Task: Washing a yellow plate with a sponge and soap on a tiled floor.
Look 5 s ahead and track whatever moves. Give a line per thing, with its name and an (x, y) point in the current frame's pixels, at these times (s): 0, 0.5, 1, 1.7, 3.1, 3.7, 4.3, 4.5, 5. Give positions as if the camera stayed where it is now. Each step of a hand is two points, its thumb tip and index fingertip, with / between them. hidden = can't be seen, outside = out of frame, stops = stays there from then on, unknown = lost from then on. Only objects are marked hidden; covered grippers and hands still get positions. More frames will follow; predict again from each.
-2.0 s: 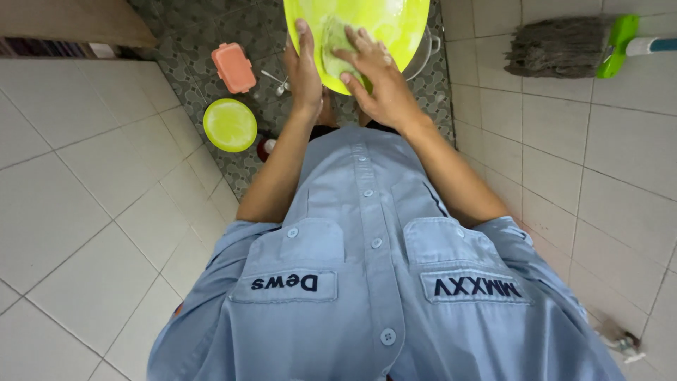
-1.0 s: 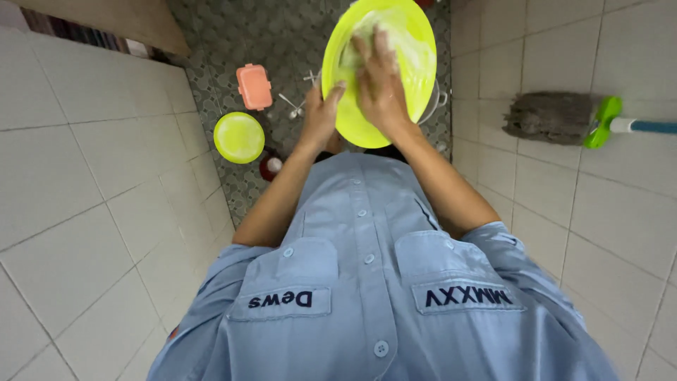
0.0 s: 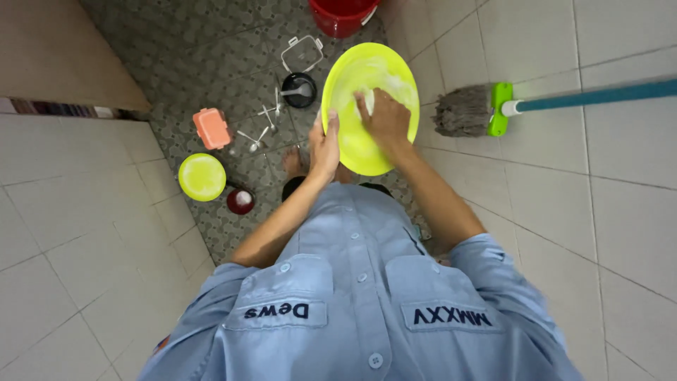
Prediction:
large yellow plastic plate: (370, 108) (360, 101) (369, 102) (371, 105) (346, 110) (351, 99) (369, 116) (344, 102) (349, 102)
soapy green sponge: (370, 103) (374, 105) (368, 97) (365, 112) (357, 129) (349, 129) (350, 114) (361, 114) (358, 98)
left hand: (333, 113)/(336, 104) (327, 110)/(331, 102) (327, 107)/(330, 100) (329, 112)/(335, 103) (313, 113)/(315, 105) (323, 112)/(321, 95) (338, 133)/(332, 113) (318, 134)/(314, 115) (313, 130)/(304, 106)
right hand: (360, 98)/(374, 98) (356, 120)/(364, 91) (350, 110)/(358, 84) (356, 118)/(358, 89) (350, 148)/(351, 120) (343, 136)/(346, 110) (349, 131)/(351, 103) (355, 132)/(348, 101) (343, 119)/(343, 96)

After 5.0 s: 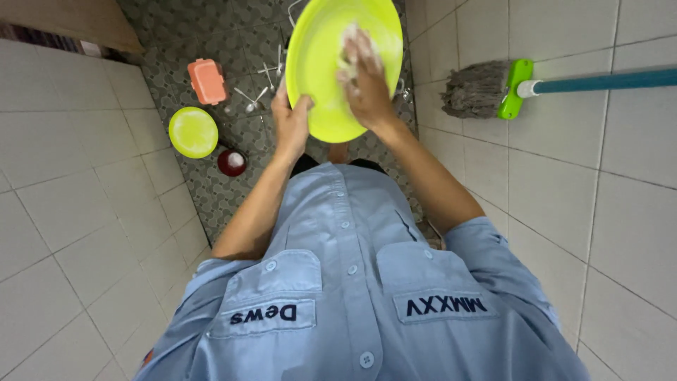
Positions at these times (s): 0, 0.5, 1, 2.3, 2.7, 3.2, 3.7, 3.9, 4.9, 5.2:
large yellow plastic plate: (344, 64) (328, 49) (331, 58) (333, 66) (340, 65) (347, 61) (331, 53) (345, 71) (355, 61) (344, 59)
soapy green sponge: (354, 58) (330, 82) (360, 73) (310, 92) (316, 77) (320, 84) (330, 94) (388, 56) (341, 43) (361, 71)
left hand: (302, 94)/(293, 65) (295, 66)/(289, 46) (282, 61)/(292, 52) (281, 81)/(286, 68) (289, 88)/(290, 76) (306, 91)/(310, 81) (286, 68)/(295, 61) (303, 88)/(308, 78) (294, 78)/(297, 69) (299, 74)/(298, 54)
right hand: (336, 83)/(338, 54) (329, 94)/(327, 62) (344, 82)/(345, 71) (308, 110)/(299, 85) (309, 102)/(301, 71) (316, 97)/(314, 65) (323, 105)/(314, 80) (375, 58)/(370, 39) (328, 61)/(339, 21) (345, 92)/(339, 63)

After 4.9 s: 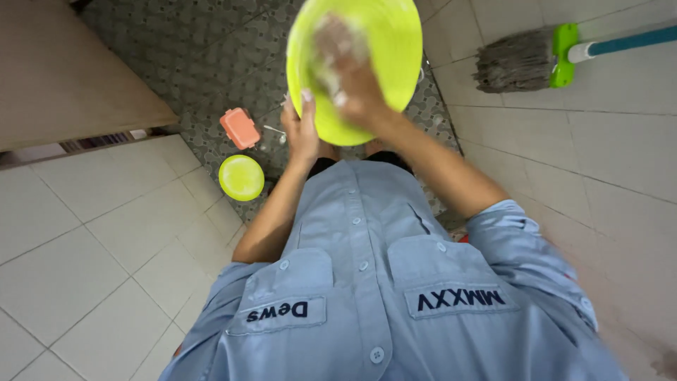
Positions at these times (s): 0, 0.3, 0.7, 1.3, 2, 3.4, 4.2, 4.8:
large yellow plastic plate: (354, 64) (343, 65) (326, 65) (345, 71) (370, 81) (342, 72) (344, 70) (370, 63)
soapy green sponge: (336, 51) (364, 73) (359, 102) (372, 62) (366, 52) (353, 104) (366, 89) (371, 88)
left hand: (300, 94)/(302, 85) (303, 88)/(301, 71) (284, 86)/(293, 76) (302, 91)/(311, 88) (322, 94)/(327, 90) (299, 90)/(309, 83) (309, 90)/(312, 82) (350, 98)/(344, 83)
right hand: (328, 70)/(330, 31) (352, 96)/(341, 70) (353, 125)/(332, 102) (346, 86)/(344, 54) (349, 59)/(362, 48) (336, 111)/(331, 88) (353, 112)/(344, 73) (355, 82)/(372, 49)

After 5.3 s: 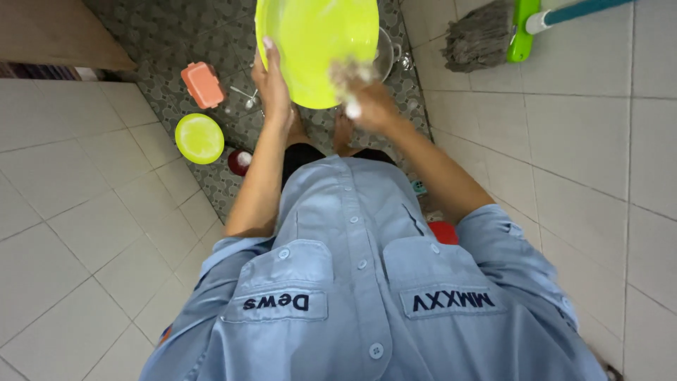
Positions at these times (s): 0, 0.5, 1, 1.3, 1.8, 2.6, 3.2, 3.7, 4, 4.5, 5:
large yellow plastic plate: (317, 38) (348, 43) (343, 57) (342, 60) (332, 41) (349, 75) (330, 45) (326, 40) (354, 72) (364, 71) (325, 36)
soapy green sponge: (353, 78) (390, 55) (424, 38) (418, 28) (330, 51) (359, 25) (338, 46) (355, 53) (373, 31) (404, 38) (367, 67)
left hand: (273, 45)/(278, 34) (334, 89)/(366, 62) (276, 32)/(279, 13) (283, 51)/(303, 53) (289, 43)/(308, 54) (340, 79)/(337, 88) (308, 57)/(319, 65) (287, 52)/(304, 62) (330, 66)/(337, 73) (341, 76)/(343, 88) (271, 36)/(293, 38)
right hand: (336, 93)/(331, 70) (420, 31)/(381, 21) (415, 27)/(404, 28) (404, 28)/(406, 30) (314, 82)/(301, 48) (354, 26)/(355, 10) (316, 69)/(309, 43) (349, 60)/(350, 30) (348, 54)/(357, 32) (408, 20)/(399, 9) (343, 83)/(347, 49)

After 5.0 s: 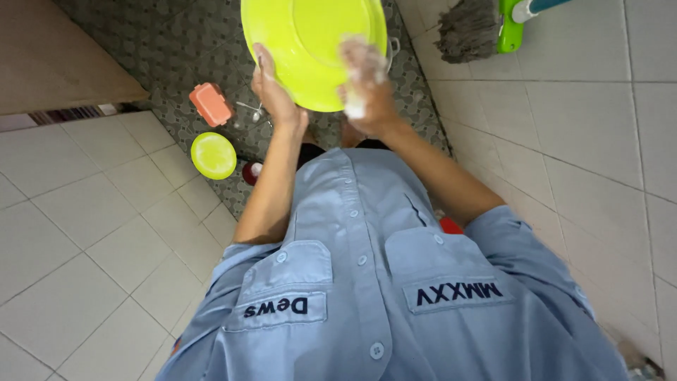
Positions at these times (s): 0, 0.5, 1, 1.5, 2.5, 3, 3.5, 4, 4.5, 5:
large yellow plastic plate: (314, 38) (333, 48) (329, 52) (330, 61) (326, 53) (315, 56) (340, 58) (305, 58) (332, 66) (323, 57)
soapy green sponge: (360, 64) (335, 46) (355, 34) (348, 17) (420, 13) (359, 43) (331, 36) (319, 89) (338, 49) (307, 54)
left hand: (260, 46)/(283, 45) (289, 53)/(310, 64) (277, 61)/(299, 67) (298, 65)/(315, 78) (258, 58)/(265, 66) (274, 71)/(271, 54) (293, 74)/(289, 63) (275, 74)/(273, 70) (297, 81)/(298, 73) (282, 70)/(286, 62)
right hand: (337, 83)/(337, 48) (314, 74)/(316, 23) (342, 34)/(341, 3) (341, 32)/outside (402, 10)/(396, 13) (340, 65)/(356, 32) (334, 75)/(320, 59) (324, 98)/(306, 71) (328, 65)/(327, 42) (313, 76)/(308, 36)

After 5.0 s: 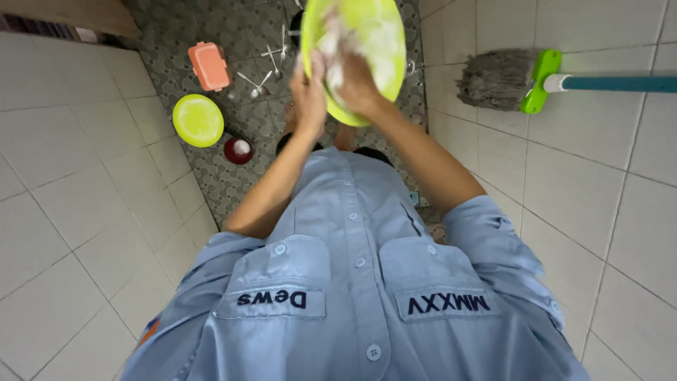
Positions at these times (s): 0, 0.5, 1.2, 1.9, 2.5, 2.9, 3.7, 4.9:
large yellow plastic plate: (353, 53) (332, 43) (350, 47) (319, 26) (336, 40) (336, 38) (349, 35) (362, 68)
soapy green sponge: (336, 44) (352, 49) (339, 38) (325, 57) (333, 57) (337, 53) (339, 39) (386, 31)
left hand: (310, 55)/(312, 47) (275, 49)/(279, 35) (312, 51)/(314, 38) (275, 33)/(274, 15) (294, 37)/(297, 21) (308, 37)/(302, 7) (320, 45)/(310, 17) (332, 73)/(324, 46)
right hand: (337, 68)/(342, 27) (335, 68)/(350, 46) (341, 71)/(342, 26) (337, 82)/(332, 56) (328, 80)/(324, 51) (335, 74)/(333, 46) (337, 67)/(337, 41) (367, 52)/(393, 4)

